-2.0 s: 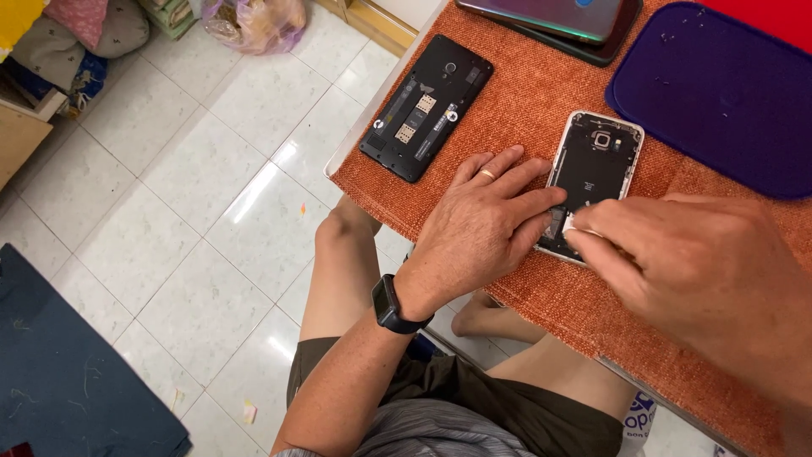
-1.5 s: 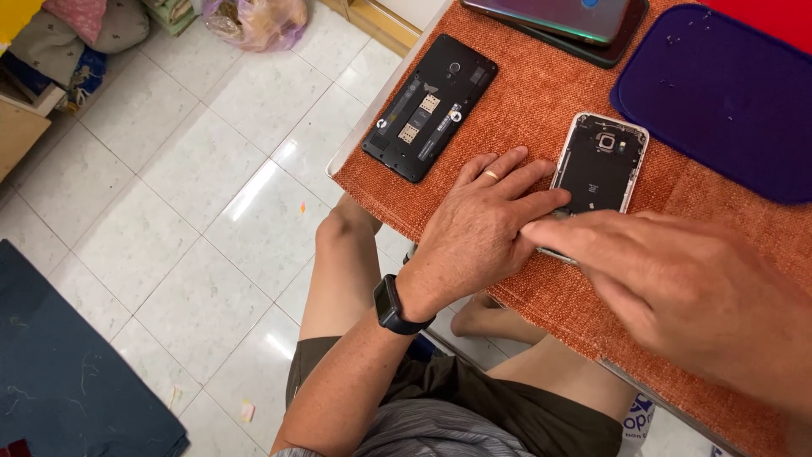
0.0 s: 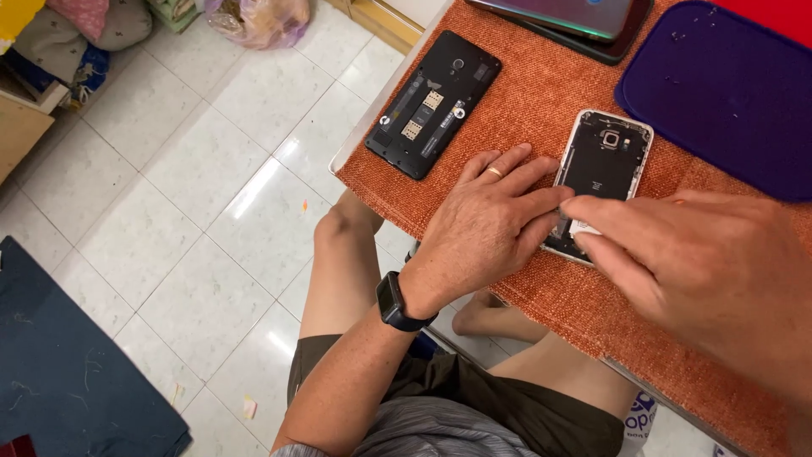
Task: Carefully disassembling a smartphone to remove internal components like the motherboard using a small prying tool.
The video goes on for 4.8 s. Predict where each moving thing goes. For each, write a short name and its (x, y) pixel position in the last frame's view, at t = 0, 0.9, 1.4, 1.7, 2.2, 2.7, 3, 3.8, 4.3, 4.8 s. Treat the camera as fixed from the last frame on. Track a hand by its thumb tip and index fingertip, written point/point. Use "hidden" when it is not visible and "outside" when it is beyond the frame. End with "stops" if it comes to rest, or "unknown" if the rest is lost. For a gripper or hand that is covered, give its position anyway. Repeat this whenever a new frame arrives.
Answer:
right hand: (575, 236)/(568, 203) (582, 267)/(538, 225) (590, 254)/(548, 213) (577, 243)/(568, 205) (607, 274)/(531, 239) (592, 239)/(577, 215) (581, 244)/(561, 197) (601, 262)/(551, 234) (601, 269)/(543, 232) (597, 253)/(565, 231)

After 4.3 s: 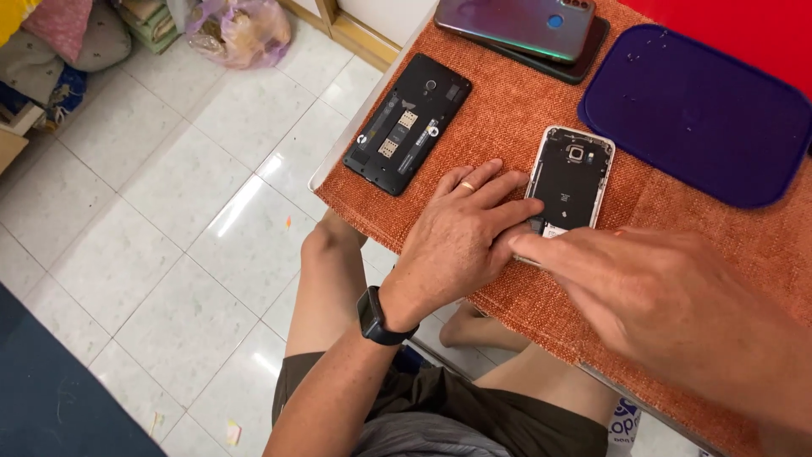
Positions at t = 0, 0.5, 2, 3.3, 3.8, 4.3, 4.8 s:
left hand: (534, 231)/(538, 209) (530, 228)/(539, 208) (511, 225)/(555, 205) (533, 236)/(537, 215) (518, 231)/(548, 191) (536, 230)/(546, 195) (534, 230)/(543, 201)
right hand: (567, 277)/(512, 243) (563, 262)/(532, 242) (553, 265)/(545, 250) (554, 249)/(537, 226) (581, 287)/(514, 245) (555, 269)/(527, 208) (542, 215)/(582, 241)

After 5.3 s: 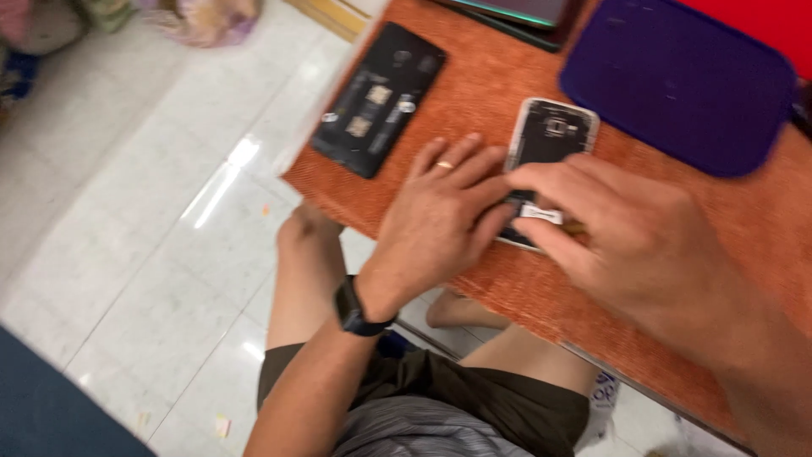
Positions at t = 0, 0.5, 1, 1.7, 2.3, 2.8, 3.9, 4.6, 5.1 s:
gold precision screwdriver: (574, 227) (566, 229) (550, 232) (527, 236) hidden hidden hidden hidden hidden
left hand: (517, 205)/(515, 186) (510, 206)/(519, 178) (508, 212)/(521, 192) (509, 218)/(518, 203) (514, 211)/(522, 183) (507, 205)/(527, 166) (498, 210)/(517, 195) stops
right hand: (525, 218)/(508, 185) (513, 229)/(527, 191) (549, 251)/(485, 215) (541, 229)/(496, 213) (537, 243)/(500, 226) (529, 217)/(522, 196) (526, 234)/(509, 203) (527, 223)/(519, 197) (539, 260)/(495, 239)

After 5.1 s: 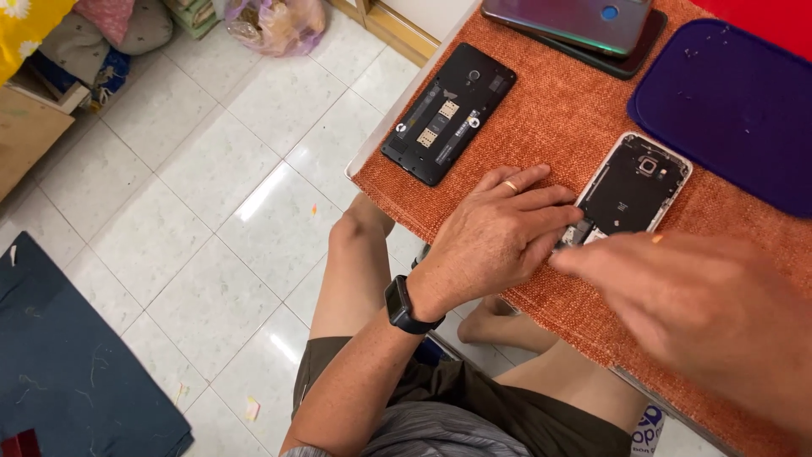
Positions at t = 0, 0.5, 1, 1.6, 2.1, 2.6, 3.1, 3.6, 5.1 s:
left hand: (564, 226)/(579, 215) (565, 227)/(579, 214) (562, 229)/(578, 213) (571, 227)/(575, 211) (565, 232)/(573, 214) (543, 234)/(566, 217) (559, 231)/(572, 213) (568, 231)/(573, 209) (569, 220)/(573, 220)
right hand: (600, 280)/(557, 255) (592, 252)/(576, 220) (595, 273)/(557, 242) (611, 256)/(566, 228) (602, 236)/(566, 220) (607, 238)/(588, 257) (611, 231)/(578, 230) (607, 240)/(564, 204) (585, 236)/(579, 191)

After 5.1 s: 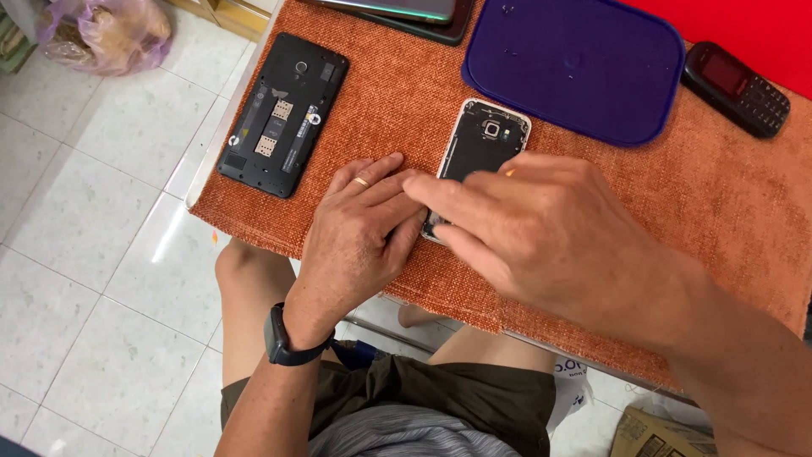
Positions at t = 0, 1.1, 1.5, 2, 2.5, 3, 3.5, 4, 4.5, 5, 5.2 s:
gold precision screwdriver: hidden hidden hidden hidden (774, 54) (676, 59) (666, 74) (646, 82) (600, 145) (570, 149) (552, 166)
left hand: (426, 204)/(433, 202) (425, 205)/(431, 198) (429, 206)/(430, 206) (427, 206)/(432, 206) (434, 225)/(440, 212) (437, 224)/(438, 216) (435, 224)/(437, 212) (420, 206)/(423, 196) (422, 204)/(423, 195) (427, 202)/(428, 195) (419, 195)/(420, 185)
right hand: (433, 221)/(408, 179) (440, 219)/(415, 196) (436, 202)/(427, 206) (443, 215)/(410, 180) (730, 33)/outside (668, 44)/outside (660, 59)/(704, 15) (636, 69)/(674, 23) (590, 132)/(605, 97) (571, 135)/(587, 109) (554, 151)/(567, 126)

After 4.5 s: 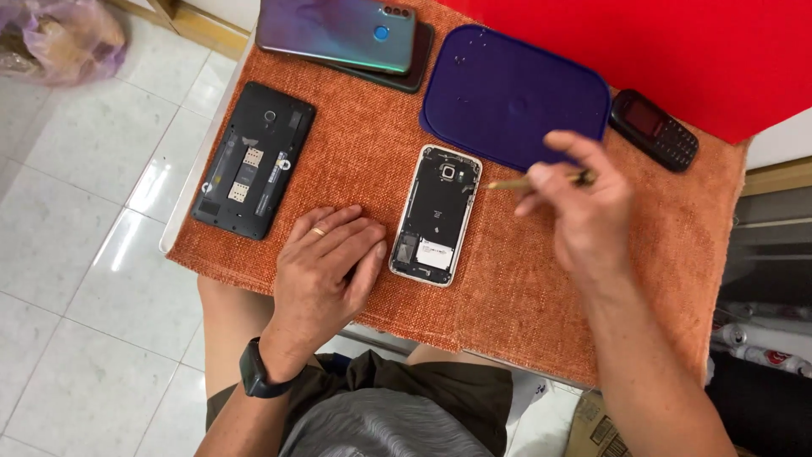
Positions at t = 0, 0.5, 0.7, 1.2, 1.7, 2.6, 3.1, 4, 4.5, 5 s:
gold precision screwdriver: (539, 182) (515, 184) (500, 199) (485, 220) (483, 221) (480, 221) (482, 221) (452, 218) (430, 215) hidden
right hand: (530, 171)/(543, 139) (515, 172)/(529, 148) (501, 187)/(512, 164) (484, 213)/(488, 185) (478, 217)/(484, 189) (475, 217)/(482, 187) (478, 217)/(484, 188) (425, 229)/(399, 243) (405, 200)/(423, 208) (402, 240)/(373, 240)

